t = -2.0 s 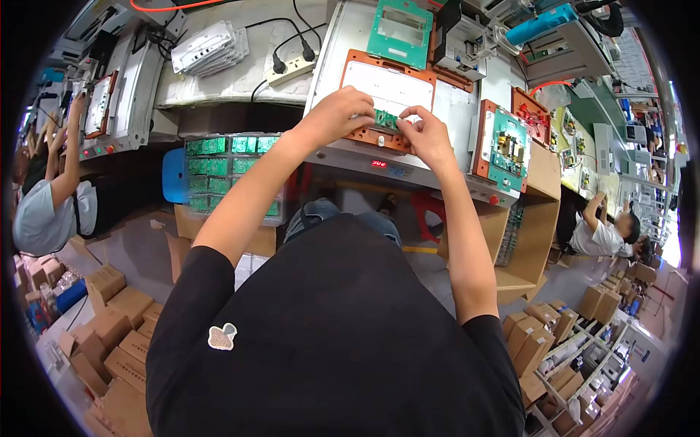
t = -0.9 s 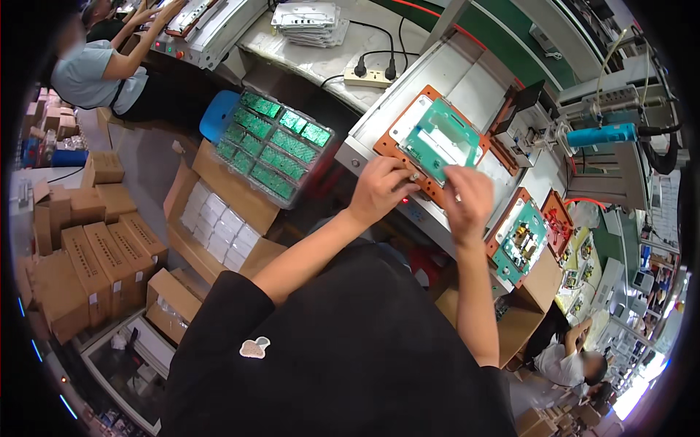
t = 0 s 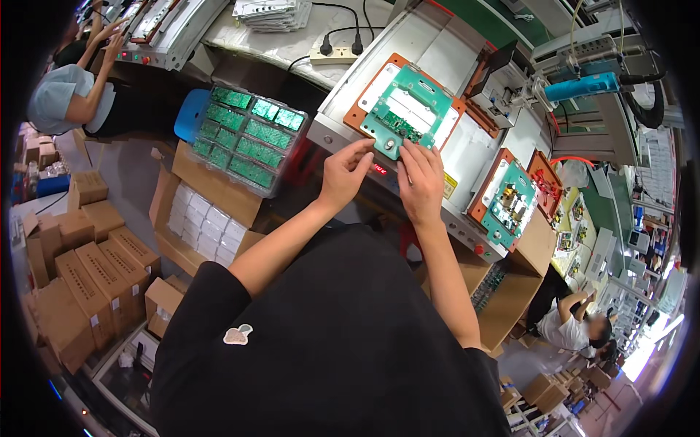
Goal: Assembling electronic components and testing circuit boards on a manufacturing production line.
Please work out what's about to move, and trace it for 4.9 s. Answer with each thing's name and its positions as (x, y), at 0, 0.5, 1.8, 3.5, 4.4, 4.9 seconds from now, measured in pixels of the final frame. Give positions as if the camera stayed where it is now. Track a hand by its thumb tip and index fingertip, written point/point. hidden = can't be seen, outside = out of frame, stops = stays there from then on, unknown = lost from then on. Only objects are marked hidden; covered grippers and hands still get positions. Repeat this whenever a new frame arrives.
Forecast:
yellow power circuit board: hidden hidden hidden (421, 106) (479, 102) (479, 102)
left hand: (372, 157)/(372, 144) (380, 159)/(382, 150) (301, 141)/(298, 130) (392, 109)/(398, 86) (315, 153)/(314, 119) (280, 148)/(274, 116)
right hand: (406, 163)/(406, 148) (405, 162)/(404, 152) (405, 235)/(397, 227) (416, 144)/(430, 127) (443, 214)/(452, 205) (461, 245)/(468, 244)

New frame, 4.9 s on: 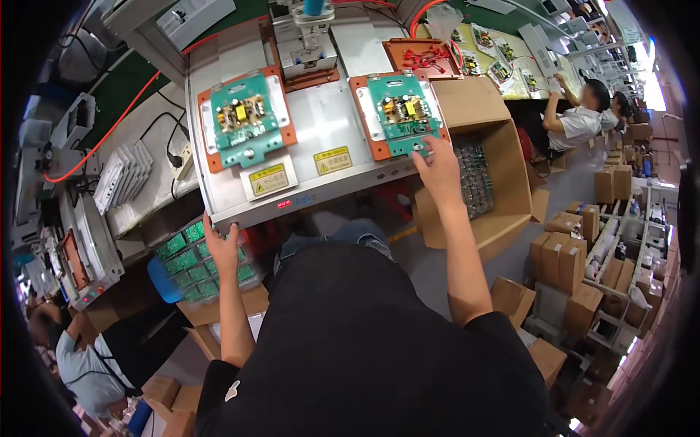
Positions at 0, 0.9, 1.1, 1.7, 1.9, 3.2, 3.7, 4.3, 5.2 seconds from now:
green hinged fixture lid: (401, 113) (372, 63) (353, 35) (372, 37) stops
white housing with circuit boards: (402, 109) (402, 109) (402, 109) (358, 118) (361, 177) (333, 133) (333, 123) (327, 129) (337, 153)
red connector wire: hidden hidden hidden hidden hidden (405, 16) (402, 69) (401, 102) (374, 111)
left hand: (233, 225)/(206, 211) (286, 202)/(279, 183) (311, 196)/(315, 184) (291, 221)/(278, 189) (293, 218)/(273, 189) (322, 163)/(295, 143) (332, 157)/(299, 137) (330, 166)/(298, 147) (358, 182)/(339, 172)
right hand: (418, 151)/(423, 145) (371, 69)/(380, 57) (364, 17)/(365, 6) (327, 102)/(328, 100) (353, 141)/(353, 139) (411, 4)/(411, 3) (405, 73)/(389, 60) (412, 103)/(398, 101) (377, 119)/(375, 109)

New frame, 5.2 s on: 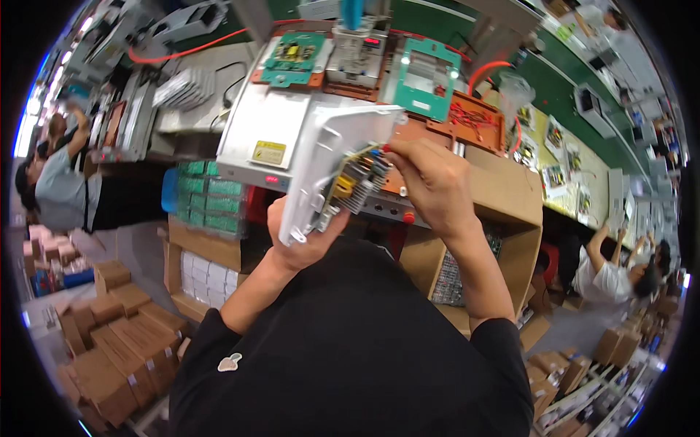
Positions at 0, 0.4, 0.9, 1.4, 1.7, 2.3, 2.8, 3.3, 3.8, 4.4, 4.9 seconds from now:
white housing with circuit boards: (334, 169) (365, 193) (529, 232) (545, 197) (544, 164) stops
white plastic housing: hidden hidden hidden hidden hidden hidden (170, 94) (159, 75) (362, 146) (331, 122) (364, 125)
small green circuit board: hidden hidden hidden hidden hidden hidden hidden hidden hidden (446, 269) (486, 240)
red connector wire: (388, 149) (418, 232) (539, 247) hidden hidden hidden hidden hidden hidden hidden hidden
left hand: (342, 208)/(328, 188) (350, 197)/(350, 180) (340, 263)/(351, 254) (325, 278)/(339, 259) (355, 255)/(370, 234) (201, 156)/(205, 142) (185, 107)/(182, 92) (158, 104)/(159, 92) (363, 186)/(373, 175) (281, 148)/(297, 131) (298, 157)/(313, 138)
right hand: (387, 158)/(390, 147) (417, 221)/(405, 201) (519, 249)/(523, 248) (541, 208)/(544, 219) (598, 233)/(567, 263) outside/(361, 140) unknown

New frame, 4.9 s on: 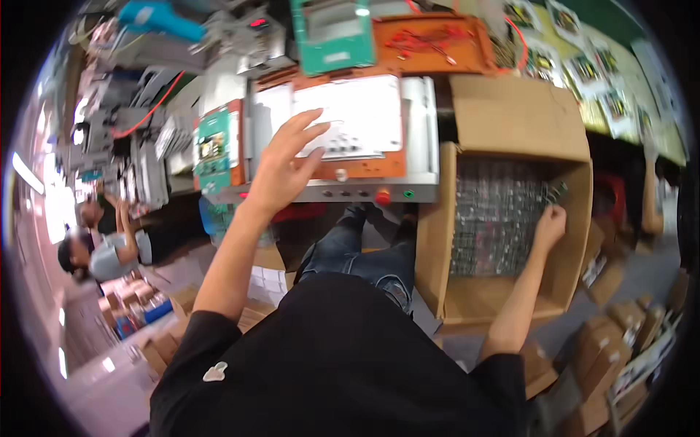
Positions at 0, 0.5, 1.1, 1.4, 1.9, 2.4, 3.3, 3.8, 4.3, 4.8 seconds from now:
green hinged fixture lid: (332, 29) (332, 29) (332, 29) (332, 29) (390, 3) (371, 113) (354, 113) stops
small green circuit board: (556, 193) (353, 115) (377, 128) (372, 134) (329, 67) stops
yellow power circuit board: hidden hidden hidden hidden hidden hidden (252, 166) (276, 172) (241, 205) (366, 137)
left hand: (316, 152)/(324, 127) (367, 107)/(369, 92) (393, 119)/(392, 111) (392, 128)/(388, 117) (426, 158)/(417, 148) (400, 175)/(393, 159) (280, 170)/(274, 166) (286, 175)/(280, 171) (256, 186)/(264, 169) (373, 98)/(377, 84)
right hand: (546, 203)/(547, 205) (407, 108)/(406, 100) (436, 125)/(433, 115) (438, 118)/(432, 105) outside (446, 163)/(432, 149) (464, 200)/(451, 208) (372, 252)/(354, 255) (293, 209)/(270, 191) (421, 150)/(413, 124)

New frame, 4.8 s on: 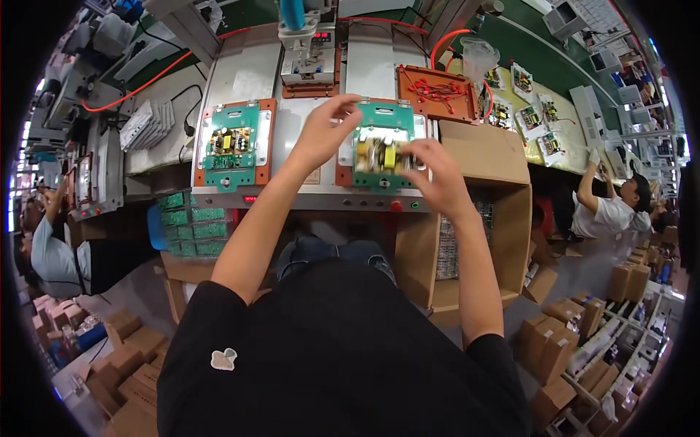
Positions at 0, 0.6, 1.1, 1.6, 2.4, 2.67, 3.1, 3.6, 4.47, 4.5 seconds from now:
green hinged fixture lid: (232, 145) (232, 145) (232, 145) (232, 145) (232, 145) (247, 132) (255, 64) (244, 70) stops
small green circuit board: (229, 161) (229, 161) (229, 161) (229, 161) (229, 161) (229, 161) (229, 161) (253, 155) (285, 248) (289, 247)
yellow power circuit board: (232, 141) (232, 141) (232, 141) (232, 141) (232, 141) (232, 141) (232, 141) (255, 136) (284, 216) (287, 214)
white plastic housing: (233, 140) (233, 140) (233, 140) (233, 140) (233, 140) (233, 140) (233, 140) (258, 133) (289, 207) (292, 206)
yellow power circuit board: (384, 156) (374, 138) (384, 73) stops
left hand: (366, 127)/(369, 116) (362, 156)/(364, 143) (247, 188)/(246, 183) (202, 205)/(202, 200) (306, 162)/(300, 148) (303, 167)/(297, 153) (273, 51)/(272, 41) (237, 214)/(242, 204) (257, 231)/(249, 202) (261, 226)/(253, 198)
right hand: (404, 177)/(402, 154) (392, 155)/(389, 135) (414, 201)/(409, 201) (400, 198)/(396, 210) (375, 201)/(375, 205) (362, 210)/(362, 209) (335, 142)/(332, 136) (290, 112)/(285, 108) (430, 97)/(430, 92) (435, 94)/(434, 89)

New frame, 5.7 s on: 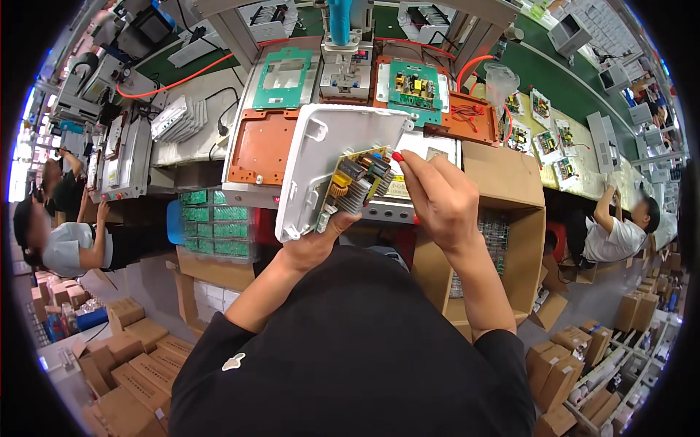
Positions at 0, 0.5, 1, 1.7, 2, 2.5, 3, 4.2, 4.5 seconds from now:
small green circuit board: hidden hidden (384, 217) (522, 202) (549, 199) (542, 213) (539, 215) (538, 225) (580, 174)
yellow power circuit board: (357, 184) (367, 188) (398, 192) (534, 220) (560, 202) (553, 214) (549, 215) (548, 230) (588, 177)
white plastic housing: (337, 169) (347, 177) (396, 187) (532, 222) (556, 205) (548, 215) (545, 217) (544, 230) (586, 179)
red connector wire: (398, 156) (398, 165) (433, 208) (516, 225) (537, 229) (561, 235) (558, 238) (558, 249) hidden
left hand: (358, 213)/(344, 180) (363, 220)/(347, 183) (381, 196)/(373, 175) (384, 259)/(395, 246) (416, 264)/(425, 249) (435, 263)/(442, 252) (442, 257)/(447, 248) (396, 272)/(407, 259) (386, 276)/(396, 265)
right hand: (408, 167)/(408, 154) (407, 173)/(408, 161) (488, 218)/(479, 204) (523, 246)/(532, 242) (547, 229)/(553, 223) (542, 243)/(543, 235) (542, 245)/(539, 237) (537, 248)/(543, 245) (592, 213)/(582, 210)

